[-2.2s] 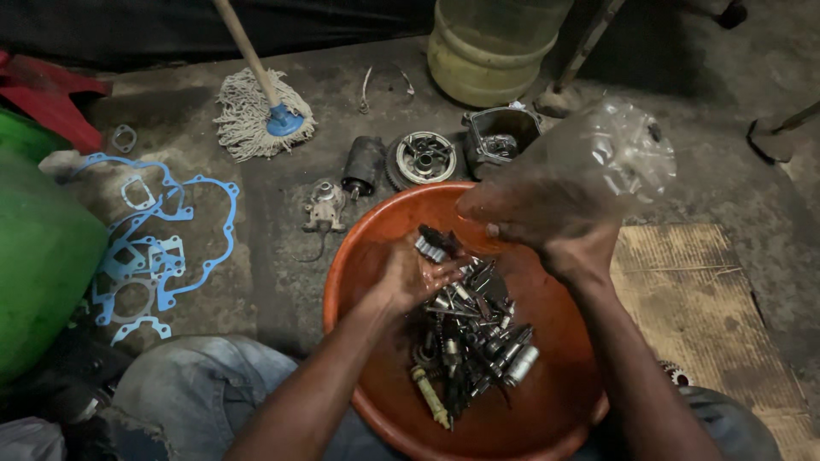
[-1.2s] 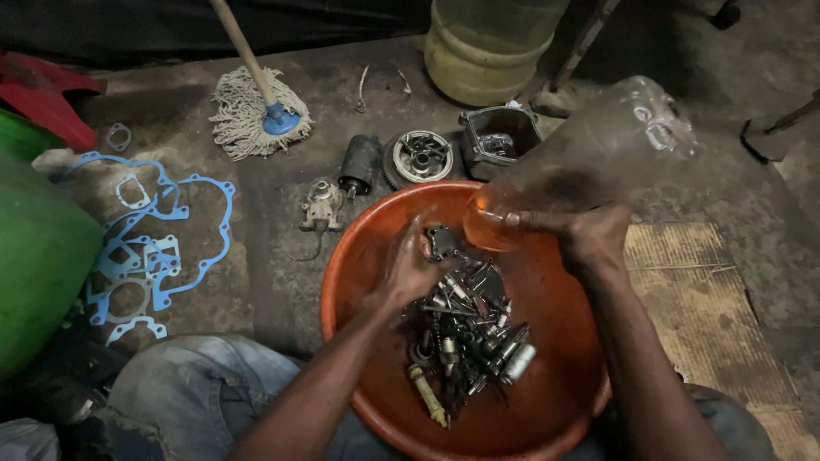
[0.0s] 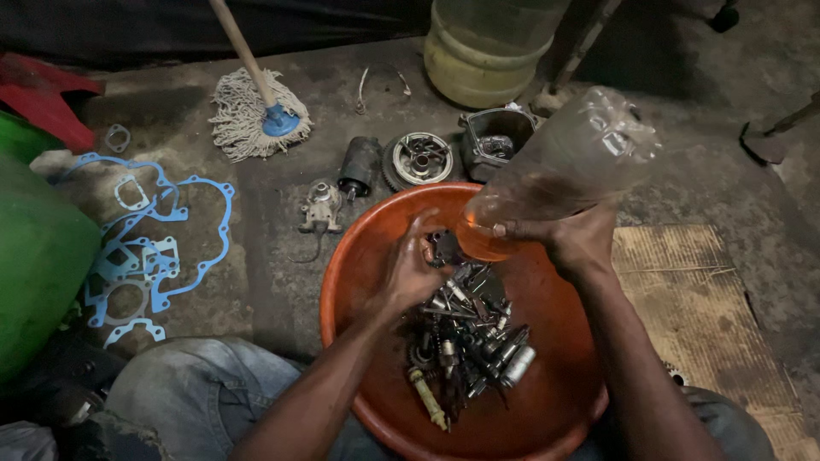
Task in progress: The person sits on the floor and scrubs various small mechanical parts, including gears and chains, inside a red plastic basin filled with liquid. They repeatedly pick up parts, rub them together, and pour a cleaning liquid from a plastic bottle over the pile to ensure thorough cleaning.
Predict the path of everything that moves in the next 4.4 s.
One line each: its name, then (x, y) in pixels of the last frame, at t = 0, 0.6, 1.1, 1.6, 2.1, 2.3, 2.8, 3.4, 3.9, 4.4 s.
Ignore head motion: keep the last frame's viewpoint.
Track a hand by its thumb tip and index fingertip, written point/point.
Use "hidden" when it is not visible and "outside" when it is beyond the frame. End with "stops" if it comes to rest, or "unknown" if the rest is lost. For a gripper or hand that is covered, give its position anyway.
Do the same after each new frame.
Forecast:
clear plastic bottle with blue cap: (561, 170) (554, 171) (550, 174) (549, 175) (553, 168) (566, 177) (574, 181) stops
small metal oil pump with black gear: (443, 248) (443, 250) (442, 251) (442, 252) (443, 253) (448, 254) (448, 254) (449, 257) (459, 259) (458, 253)
left hand: (454, 272)/(436, 209) (458, 272)/(438, 207) (460, 273)/(439, 210) (462, 276)/(436, 212) (463, 275)/(438, 212) (465, 277)/(441, 213) (466, 279)/(442, 215) (466, 280)/(442, 211) (474, 289)/(454, 211) (477, 284)/(454, 206)
right hand: (506, 227)/(538, 181) (503, 229)/(533, 182) (501, 228)/(531, 183) (497, 232)/(527, 188) (518, 216)/(547, 177) (566, 178)/(561, 169) (596, 167)/(570, 165) (518, 227)/(480, 242) (539, 234)/(473, 269) (533, 236)/(465, 274)

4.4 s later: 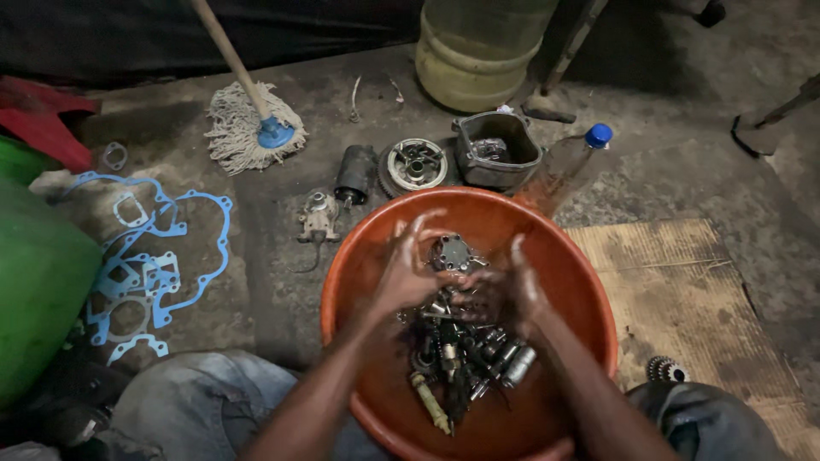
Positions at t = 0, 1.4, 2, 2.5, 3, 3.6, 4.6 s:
left hand: (471, 283)/(445, 207) (459, 280)/(439, 213) (461, 290)/(447, 219) (463, 297)/(459, 229) (468, 279)/(455, 234) (455, 275)/(456, 216) (452, 287)/(465, 222)
right hand: (525, 232)/(460, 273) (523, 233)/(446, 272) (540, 230)/(467, 249) (513, 237)/(454, 250) (487, 243)/(467, 233) (484, 253)/(448, 280) (529, 236)/(462, 262)

